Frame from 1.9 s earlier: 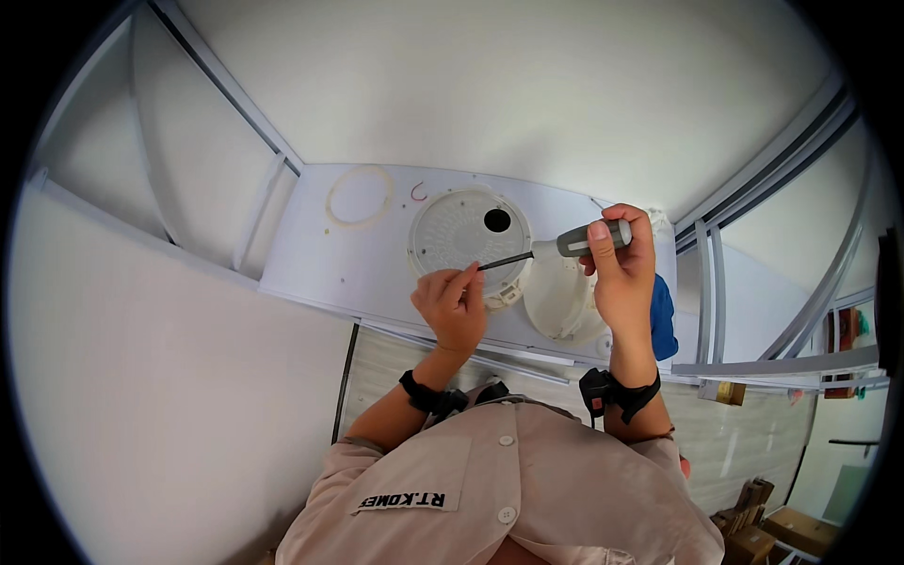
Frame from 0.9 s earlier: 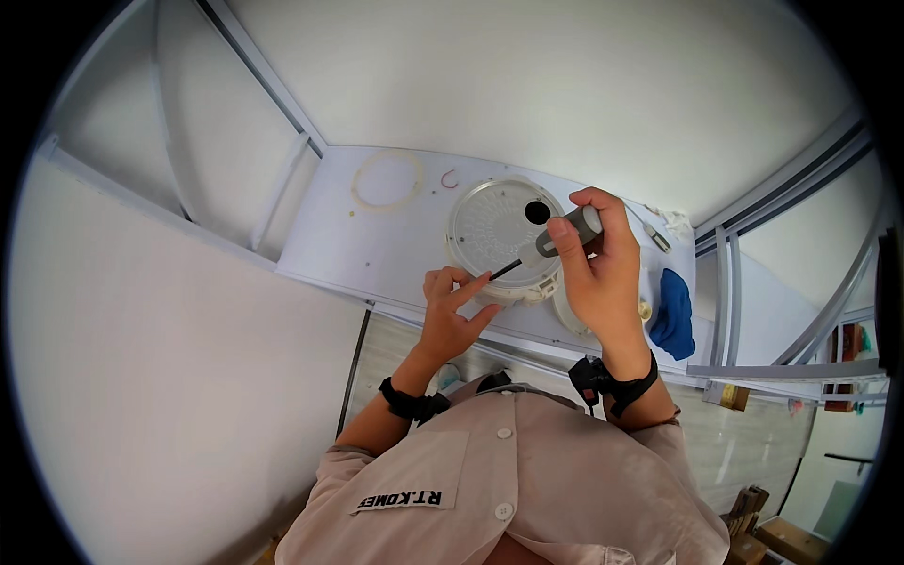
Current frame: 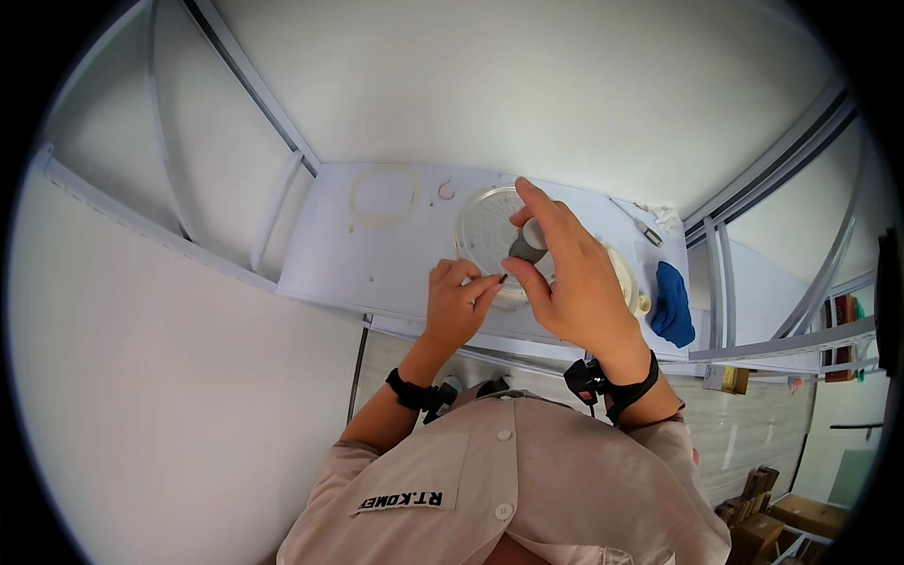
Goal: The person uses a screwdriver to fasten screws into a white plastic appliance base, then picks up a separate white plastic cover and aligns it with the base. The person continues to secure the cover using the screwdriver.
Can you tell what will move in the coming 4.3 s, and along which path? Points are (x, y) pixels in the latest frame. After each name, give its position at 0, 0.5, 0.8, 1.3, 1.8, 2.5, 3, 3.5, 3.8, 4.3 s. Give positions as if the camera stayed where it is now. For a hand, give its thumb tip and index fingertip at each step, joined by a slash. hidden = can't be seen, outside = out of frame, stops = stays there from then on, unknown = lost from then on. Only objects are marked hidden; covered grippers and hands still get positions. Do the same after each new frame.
gray-handled screwdriver: (525, 250) (525, 255) (529, 246) (532, 241) (523, 248) (527, 250) (520, 246) (507, 263) (513, 254) (522, 263)
right hand: (511, 268)/(513, 190) (501, 282)/(513, 205) (512, 255)/(532, 188) (512, 256)/(529, 188) (501, 270)/(508, 208) (524, 259)/(526, 203) (511, 261)/(529, 196) (499, 290)/(509, 229) (516, 265)/(518, 216) (519, 263)/(535, 201)

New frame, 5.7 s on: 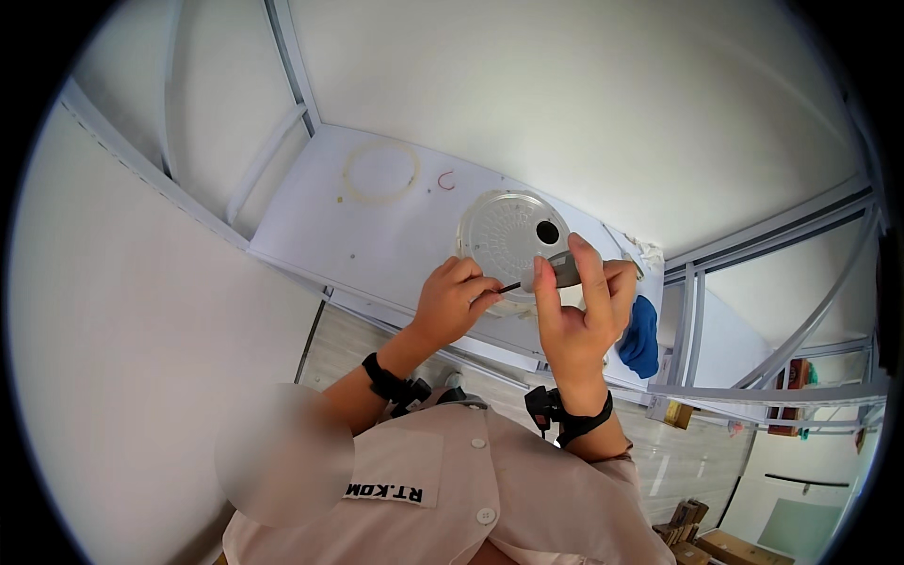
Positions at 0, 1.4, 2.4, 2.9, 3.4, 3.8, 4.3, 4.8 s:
gray-handled screwdriver: (557, 271) (555, 274) (644, 295) (641, 305) (645, 307) (644, 312) (633, 298) (629, 297)
left hand: (497, 299)/(497, 289) (481, 293)/(482, 259) (498, 306)/(487, 278) (517, 315)/(503, 288) (495, 294)/(496, 292) (493, 286)/(487, 284) (514, 289)/(517, 280) (510, 302)/(511, 294)
right hand: (537, 267)/(566, 235) (529, 279)/(571, 228) (657, 274)/(690, 262) (661, 282)/(684, 273) (655, 292)/(682, 277) (654, 296)/(681, 276) (665, 308)/(679, 278) (673, 302)/(677, 273)

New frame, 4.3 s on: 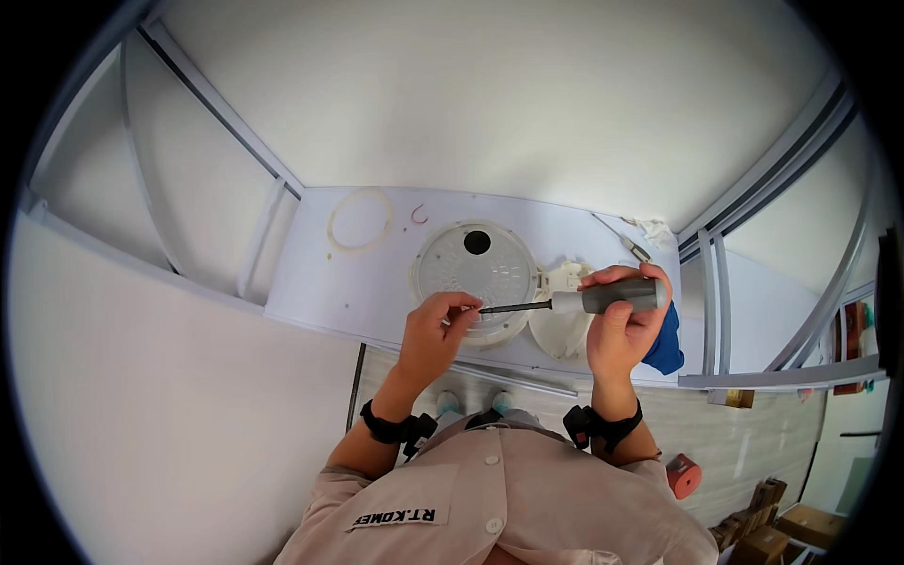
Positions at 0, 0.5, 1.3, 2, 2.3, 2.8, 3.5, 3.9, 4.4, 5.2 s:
gray-handled screwdriver: (579, 301) (579, 299) (566, 288) (495, 287) (486, 289) (469, 303) (446, 311) (425, 314) (436, 318) (443, 307)
left hand: (472, 312)/(473, 303) (468, 327)/(464, 319) (469, 330)/(457, 321) (457, 337)/(448, 309) (456, 345)/(452, 313) (455, 342)/(450, 315) (454, 329)/(453, 316) stops
right hand: (617, 305)/(643, 260) (632, 294)/(642, 254) (613, 273)/(619, 231) (489, 295)/(528, 232) (475, 301)/(509, 238) (447, 318)/(487, 263) (439, 317)/(437, 265) (434, 326)/(422, 266) (430, 327)/(422, 277) (431, 328)/(429, 279)

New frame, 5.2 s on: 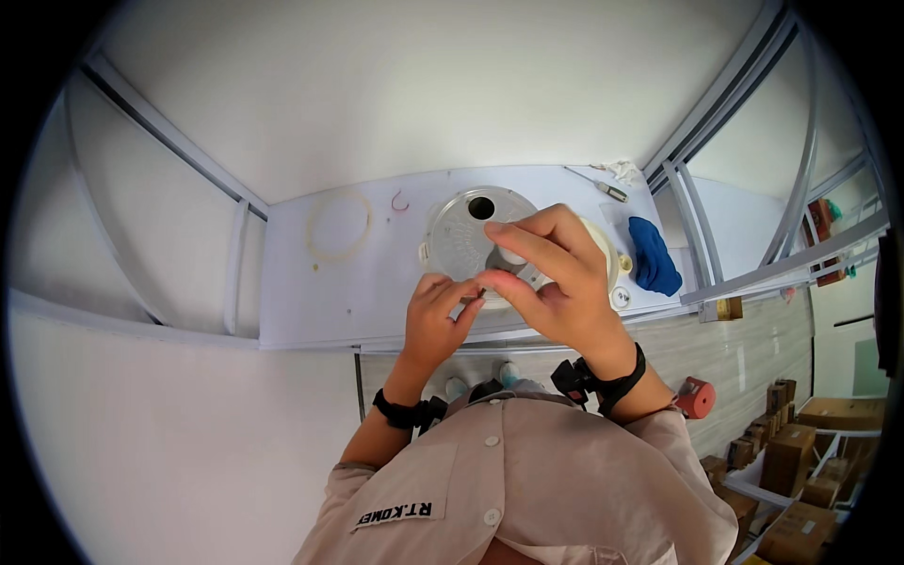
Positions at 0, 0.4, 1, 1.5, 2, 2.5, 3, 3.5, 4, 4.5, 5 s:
gray-handled screwdriver: (503, 260) (497, 262) (497, 272) (497, 267) (488, 281) (488, 269) (565, 254) (547, 276) (529, 289) (531, 273) (534, 248)
left hand: (479, 301)/(476, 285) (478, 300)/(477, 286) (480, 302)/(478, 283) (481, 300)/(478, 284) (482, 299)/(476, 287) (473, 303)/(466, 280) (456, 292)/(455, 281) (492, 309)/(477, 305) (517, 297)/(508, 295) (479, 304)/(462, 277) (472, 291)/(466, 284)
right hand: (491, 287)/(486, 234) (483, 291)/(480, 234) (488, 284)/(485, 225) (490, 288)/(488, 232) (487, 293)/(474, 260) (480, 296)/(481, 232) (548, 271)/(559, 211) (531, 293)/(531, 259) (530, 303)/(524, 279) (528, 288)/(525, 258) (528, 261)/(523, 239)

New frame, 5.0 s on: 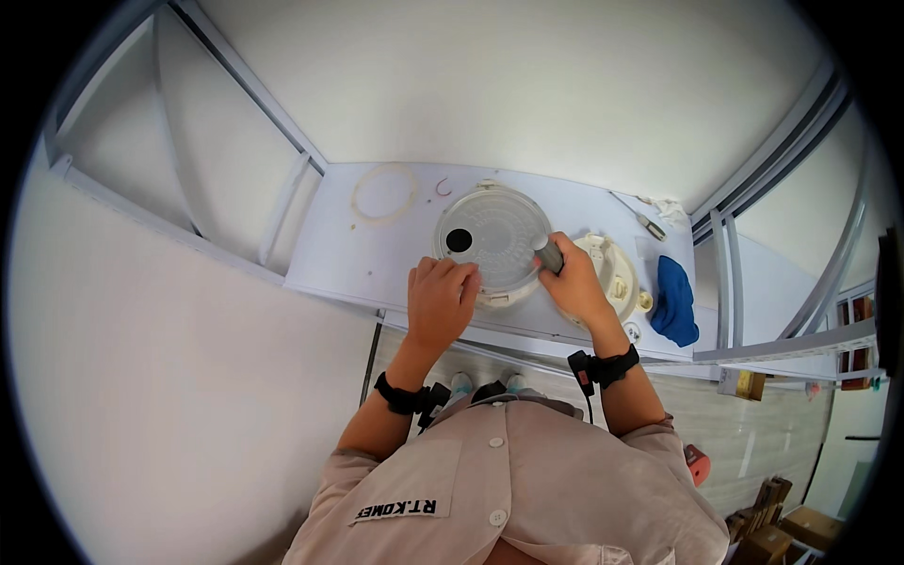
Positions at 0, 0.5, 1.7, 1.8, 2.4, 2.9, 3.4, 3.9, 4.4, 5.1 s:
gray-handled screwdriver: (549, 256) (568, 256) (567, 236) (567, 236) (546, 233) (523, 246) (499, 246) (485, 246) (478, 250) (498, 255)
left hand: (477, 279)/(473, 271) (483, 268)/(481, 263) (477, 275)/(479, 264) (477, 275)/(479, 264) (492, 293)/(497, 274) (489, 295)/(490, 278) stops
right hand: (541, 267)/(541, 244) (548, 261)/(553, 244) (586, 227)/(584, 204) (583, 228)/(584, 202) (526, 242)/(590, 168) (504, 264)/(534, 196) (494, 262)/(497, 205) (474, 263)/(468, 208) (465, 270)/(458, 215) (497, 261)/(492, 213)

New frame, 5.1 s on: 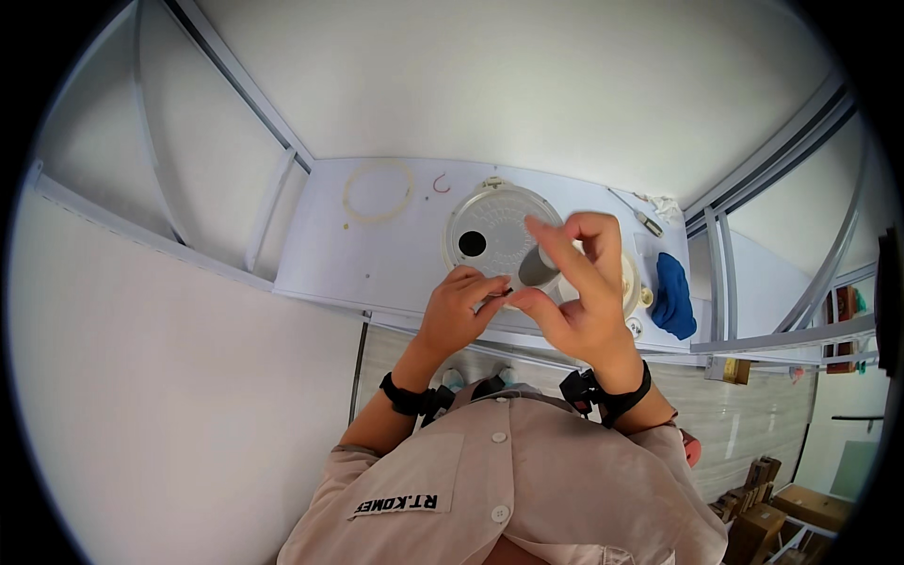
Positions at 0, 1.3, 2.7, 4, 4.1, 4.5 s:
gray-handled screwdriver: (535, 268) (537, 274) (526, 265) (537, 258) (544, 252) (533, 289)
left hand: (502, 300)/(504, 282) (502, 301)/(507, 281) (501, 301)/(503, 285) (462, 258)/(460, 252) stops
right hand: (531, 273)/(532, 225) (518, 282)/(531, 224) (519, 282)/(511, 240) (520, 271)/(554, 203) (526, 265)/(562, 197) (521, 302)/(519, 261)

